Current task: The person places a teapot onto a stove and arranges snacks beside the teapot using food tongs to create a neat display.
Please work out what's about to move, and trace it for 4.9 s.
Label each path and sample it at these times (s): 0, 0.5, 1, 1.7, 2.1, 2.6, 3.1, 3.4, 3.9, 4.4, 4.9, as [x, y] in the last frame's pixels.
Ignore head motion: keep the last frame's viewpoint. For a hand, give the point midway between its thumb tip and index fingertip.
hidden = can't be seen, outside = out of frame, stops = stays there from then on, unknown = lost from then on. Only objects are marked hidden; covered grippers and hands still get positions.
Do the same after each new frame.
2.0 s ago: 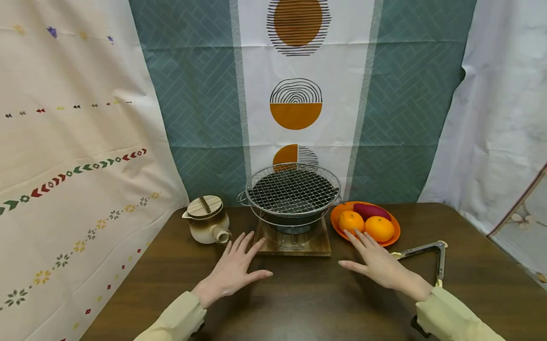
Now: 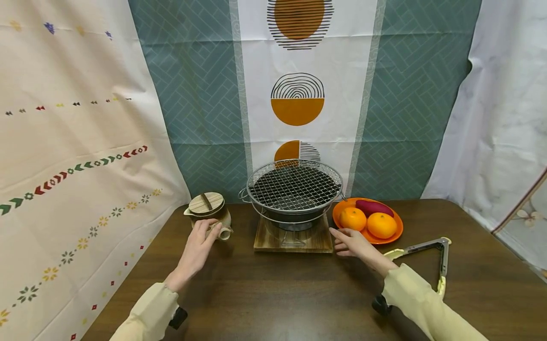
right hand: [332, 231] [328, 234] [324, 237] stops

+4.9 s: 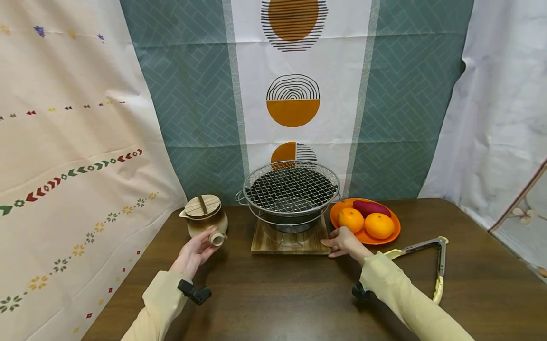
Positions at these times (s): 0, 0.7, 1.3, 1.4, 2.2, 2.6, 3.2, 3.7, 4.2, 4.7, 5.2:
ceramic teapot with wooden lid: [205, 219] [201, 211] [199, 200] [200, 197] [206, 177] [213, 169] [224, 160] [230, 154] [242, 151] [256, 151] [265, 155]
left hand: [212, 230] [203, 222] [199, 211] [199, 208] [204, 190] [210, 181] [220, 170] [227, 165] [237, 161] [250, 163] [257, 165]

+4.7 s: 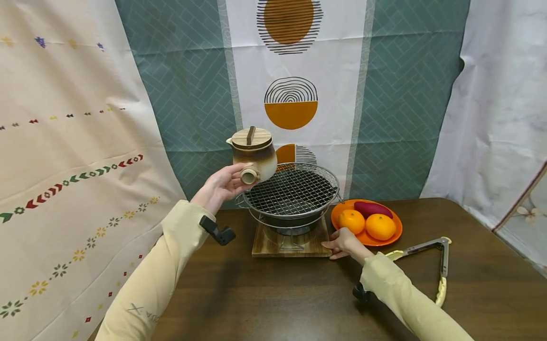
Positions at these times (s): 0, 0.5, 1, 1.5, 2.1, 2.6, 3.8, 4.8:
ceramic teapot with wooden lid: [254, 154] [264, 158] [270, 160] [271, 161] [274, 165] stops
left hand: [248, 166] [256, 168] [261, 169] [261, 169] [262, 171] [261, 171] [257, 172] [245, 177]

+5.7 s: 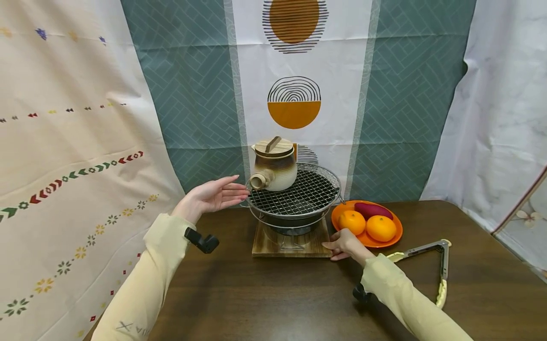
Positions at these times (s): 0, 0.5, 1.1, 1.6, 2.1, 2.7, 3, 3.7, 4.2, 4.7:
left hand: [238, 182] [233, 188] [228, 196] [232, 207] [237, 217] [240, 225] [242, 228] [247, 234] [250, 236] [253, 239]
right hand: [324, 244] [325, 244] [334, 242] [344, 238] [361, 234] [390, 232] [404, 233] [426, 250] [433, 259] [432, 263]

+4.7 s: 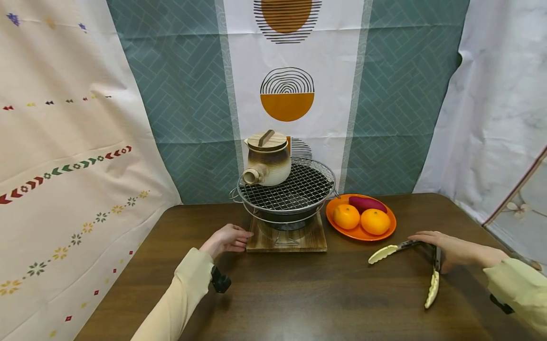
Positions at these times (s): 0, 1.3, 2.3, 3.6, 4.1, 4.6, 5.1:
metal tongs with pale yellow tips: [422, 253] [417, 258] [409, 229] [414, 221] [418, 225] stops
right hand: [424, 255] [422, 260] [417, 235] [423, 226] [424, 234] [424, 233] [426, 238]

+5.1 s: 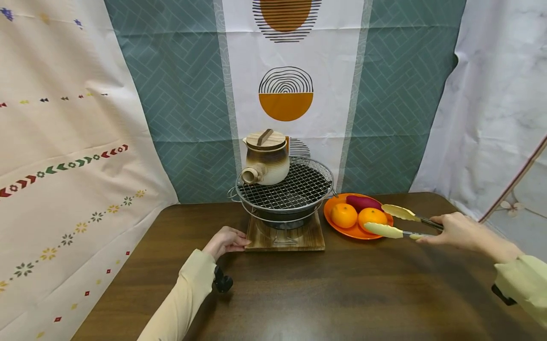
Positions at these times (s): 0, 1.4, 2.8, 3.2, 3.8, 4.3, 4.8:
metal tongs with pale yellow tips: [416, 227] [410, 230] [411, 219] [408, 210] [410, 198] [407, 189] [399, 181]
orange: [373, 220] [373, 219] [373, 207] [371, 196] [371, 183] [367, 174] [360, 167]
right hand: [422, 236] [416, 241] [417, 228] [415, 217] [418, 203] [414, 197] [407, 187]

